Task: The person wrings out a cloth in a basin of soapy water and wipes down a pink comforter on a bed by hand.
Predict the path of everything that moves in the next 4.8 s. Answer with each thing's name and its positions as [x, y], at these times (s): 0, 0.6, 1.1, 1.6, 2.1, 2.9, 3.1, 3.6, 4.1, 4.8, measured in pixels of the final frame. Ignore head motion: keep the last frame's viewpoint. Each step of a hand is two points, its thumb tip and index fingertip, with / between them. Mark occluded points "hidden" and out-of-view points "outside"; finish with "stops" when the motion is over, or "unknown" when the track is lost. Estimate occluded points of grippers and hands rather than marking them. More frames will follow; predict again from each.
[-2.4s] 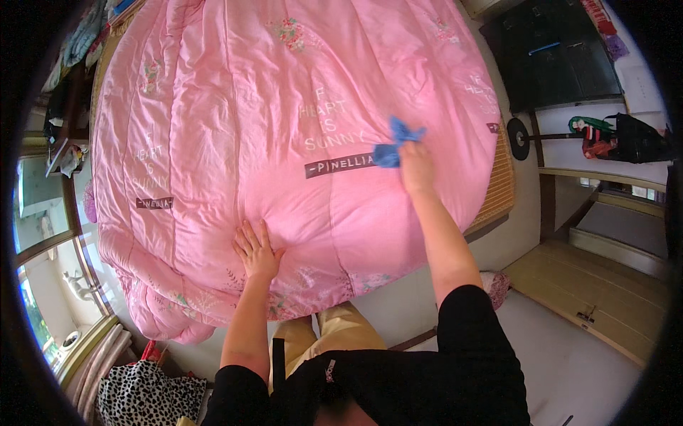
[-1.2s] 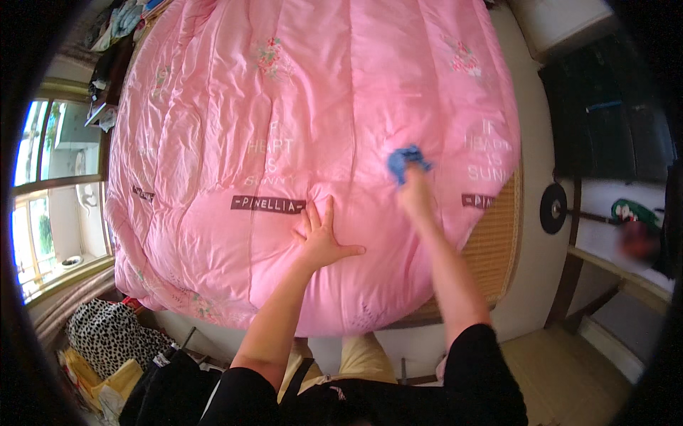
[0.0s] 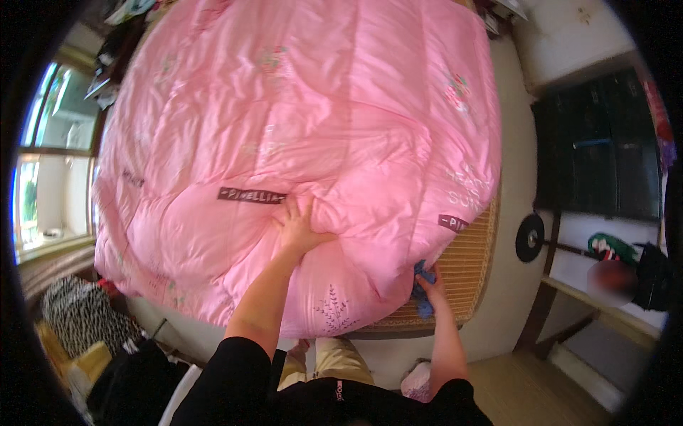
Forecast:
blue cloth: [423, 288] [434, 346] outside [447, 214] [394, 338] [373, 296] [397, 289] [86, 253] [168, 269] [185, 350]
pink comforter: [304, 160] [235, 207] [174, 243] [157, 209] [243, 166] [230, 204] [174, 225] [97, 188] [119, 201] [137, 196]
left hand: [336, 239]/[309, 192] [254, 315]/[238, 293] [193, 345]/[196, 334] [138, 200]/[137, 182] [297, 230]/[281, 185] [155, 363]/[168, 345] [150, 353]/[163, 333] [139, 295]/[147, 283] [123, 270]/[120, 258] [112, 223]/[104, 223]
right hand: [422, 274]/[434, 264] [455, 313]/[441, 294] outside/[523, 398] [481, 179]/[477, 151] [406, 321]/[404, 316] [390, 273]/[373, 273] [416, 271]/[418, 264] [71, 239]/[76, 220] [157, 253]/[164, 238] [174, 353]/[177, 341]

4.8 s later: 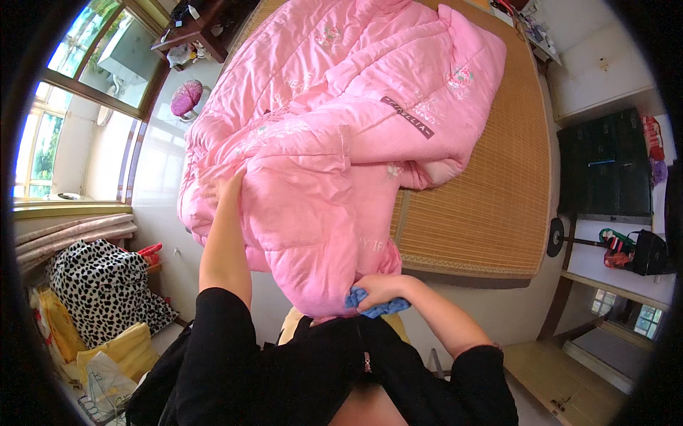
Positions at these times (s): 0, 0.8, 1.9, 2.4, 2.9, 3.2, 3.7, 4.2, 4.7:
blue cloth: [376, 304] [382, 189] [368, 168] [299, 277] [366, 210] [431, 100] [496, 198] [401, 222] [391, 243]
pink comforter: [331, 138] [336, 126] [300, 123] [310, 131] [311, 142] [312, 126] [367, 145] [363, 164] [363, 163]
left hand: [241, 170]/[215, 172] [316, 296]/[326, 282] [202, 184]/[190, 181] [311, 211]/[296, 177] [289, 231]/[282, 204] [287, 241]/[289, 211] [406, 279]/[402, 251] [332, 199]/[322, 191] [370, 130]/[368, 109]
right hand: [362, 311]/[355, 299] [368, 162]/[377, 156] [358, 141]/[368, 140] [284, 263]/[282, 246] [358, 185]/[398, 167] [438, 70]/[441, 69] [495, 176]/[505, 165] [398, 244]/[392, 224] [391, 262]/[382, 243]

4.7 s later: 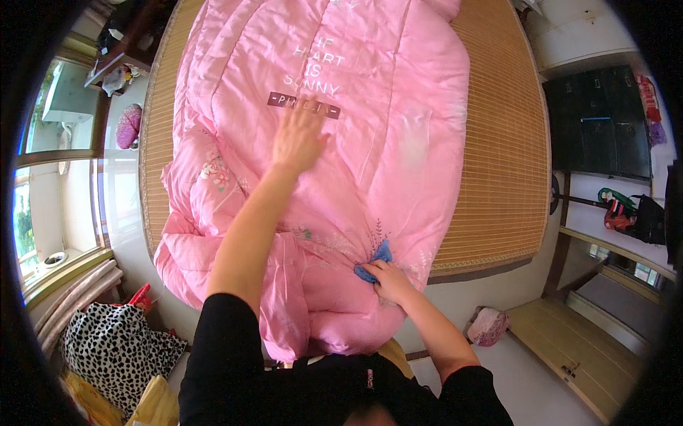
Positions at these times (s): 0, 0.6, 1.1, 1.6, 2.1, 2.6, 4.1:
blue cloth: [374, 263] [365, 148] [398, 84] [360, 104] [360, 163] [349, 170] [392, 80]
left hand: [324, 137]/[316, 109] [357, 183]/[331, 149] [360, 203]/[320, 168] [360, 200]/[319, 167] [351, 202]/[317, 171] unknown
right hand: [377, 284]/[363, 266] [368, 166]/[362, 149] [403, 87]/[405, 84] [369, 115]/[374, 117] [373, 155]/[378, 158] [369, 156]/[373, 155] [375, 96]/[378, 93]

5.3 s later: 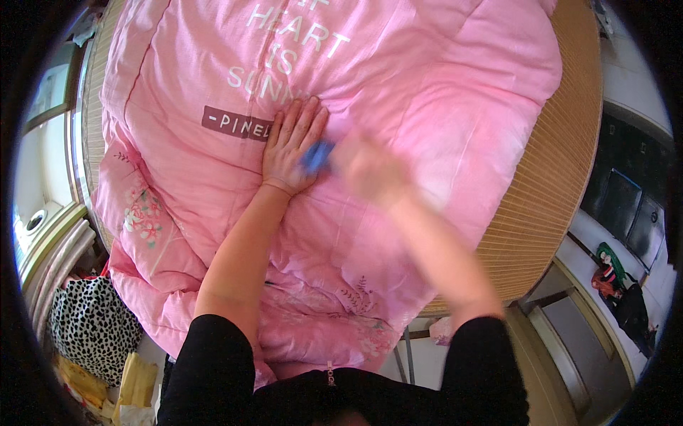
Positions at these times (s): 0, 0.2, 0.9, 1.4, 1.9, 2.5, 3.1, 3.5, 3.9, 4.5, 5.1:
blue cloth: [317, 157] [427, 53] [332, 171] [365, 202] [437, 139] [500, 201] [403, 305] [401, 324] [410, 326] [339, 216] [328, 202]
pink comforter: [315, 176] [315, 176] [315, 176] [315, 176] [315, 176] [315, 176] [293, 209] [280, 219] [277, 270] [279, 206] [279, 206]
left hand: [318, 141]/[323, 108] [320, 136]/[325, 104] [314, 141]/[323, 110] [319, 148]/[328, 117] [319, 142]/[331, 111] [313, 137]/[324, 106] [297, 128]/[302, 110] [162, 317]/[128, 313] [166, 317]/[156, 299] [312, 227]/[278, 174] [327, 249]/[295, 201]
right hand: [342, 154]/[343, 139] [421, 48]/[433, 42] [344, 187]/[343, 172] [364, 218]/[365, 203] [455, 140]/[453, 138] [504, 208]/[506, 197] [408, 317]/[411, 307] [417, 327]/[411, 318] [426, 332]/[417, 321] [340, 220]/[342, 201] [341, 204]/[341, 190]

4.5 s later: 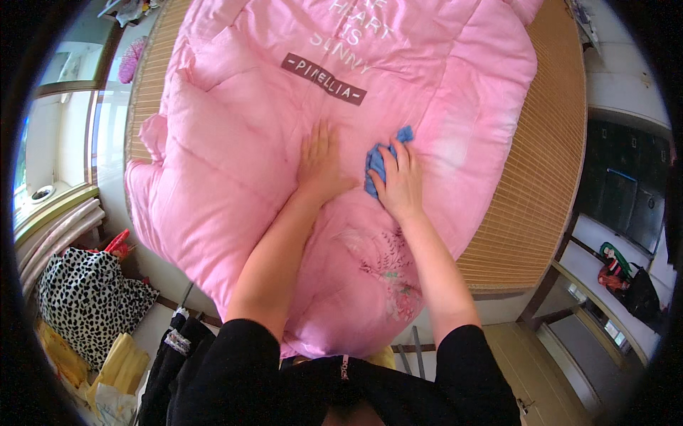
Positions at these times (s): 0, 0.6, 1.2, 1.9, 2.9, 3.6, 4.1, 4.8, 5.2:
blue cloth: [381, 163] [369, 157] [398, 86] [367, 159] [409, 124] [389, 82] [404, 71] [362, 163] [377, 85]
left hand: [355, 177]/[334, 124] [364, 203]/[342, 153] [370, 201]/[349, 150] [362, 202]/[341, 151] [364, 202]/[341, 150] [374, 191]/[349, 137] [379, 192]/[356, 139] [358, 191]/[335, 144] [365, 192]/[339, 141]
right hand: [381, 168]/[385, 148] [380, 161]/[381, 146] [395, 105]/[396, 97] [378, 158]/[376, 148] [430, 121]/[430, 109] [396, 89]/[398, 86] [405, 81]/[410, 74] [366, 162]/[372, 145] [374, 109]/[380, 95]

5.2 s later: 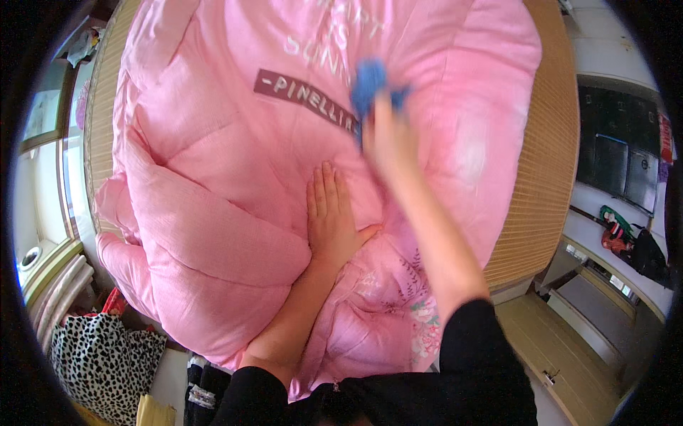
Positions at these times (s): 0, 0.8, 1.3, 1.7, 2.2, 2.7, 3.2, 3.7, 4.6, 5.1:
blue cloth: [374, 89] [512, 230] [511, 259] [371, 151] [516, 73] [540, 181] [491, 168] [479, 151] [473, 99] [471, 117]
pink comforter: [309, 181] [309, 181] [338, 199] [385, 180] stops
left hand: [378, 222]/[338, 168] [383, 240]/[401, 202] [417, 290]/[436, 263] [368, 183]/[349, 163] [479, 204]/[472, 164] [477, 211]/[466, 177] [485, 220]/[483, 207] [492, 216]/[488, 195] [497, 207]/[497, 179] [496, 209]/[493, 186]
right hand: [374, 121]/[380, 101] [525, 229]/[514, 217] [540, 270]/[525, 247] [402, 159]/[395, 150] [524, 99]/[522, 85] [547, 187]/[544, 174] [487, 189]/[491, 174] [474, 156]/[475, 150] [469, 107]/[471, 99] [471, 138]/[470, 120]

